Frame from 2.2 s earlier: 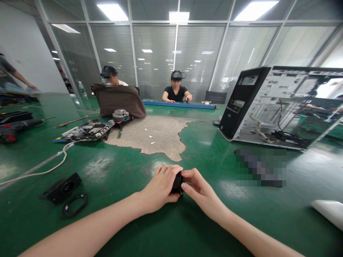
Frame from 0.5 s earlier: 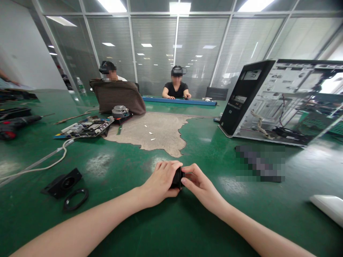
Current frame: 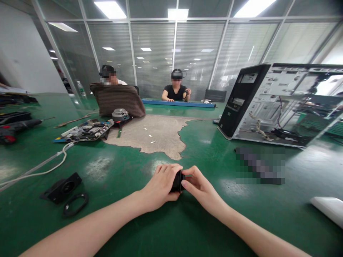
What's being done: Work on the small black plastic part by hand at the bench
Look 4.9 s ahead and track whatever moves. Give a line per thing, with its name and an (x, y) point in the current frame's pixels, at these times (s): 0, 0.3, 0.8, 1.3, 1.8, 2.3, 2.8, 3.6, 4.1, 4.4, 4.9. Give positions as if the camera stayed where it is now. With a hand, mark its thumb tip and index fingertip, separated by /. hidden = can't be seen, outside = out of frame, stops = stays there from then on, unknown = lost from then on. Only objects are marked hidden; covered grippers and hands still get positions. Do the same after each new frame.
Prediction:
right hand: (183, 182)/(185, 178) (182, 181)/(181, 172) (182, 179)/(181, 172) (183, 180)/(183, 175) (183, 180)/(184, 175) (183, 180)/(182, 174) (182, 183)/(182, 176) (182, 180)/(181, 170) (182, 180)/(182, 171) (183, 181)/(184, 177) (184, 183)/(186, 176)

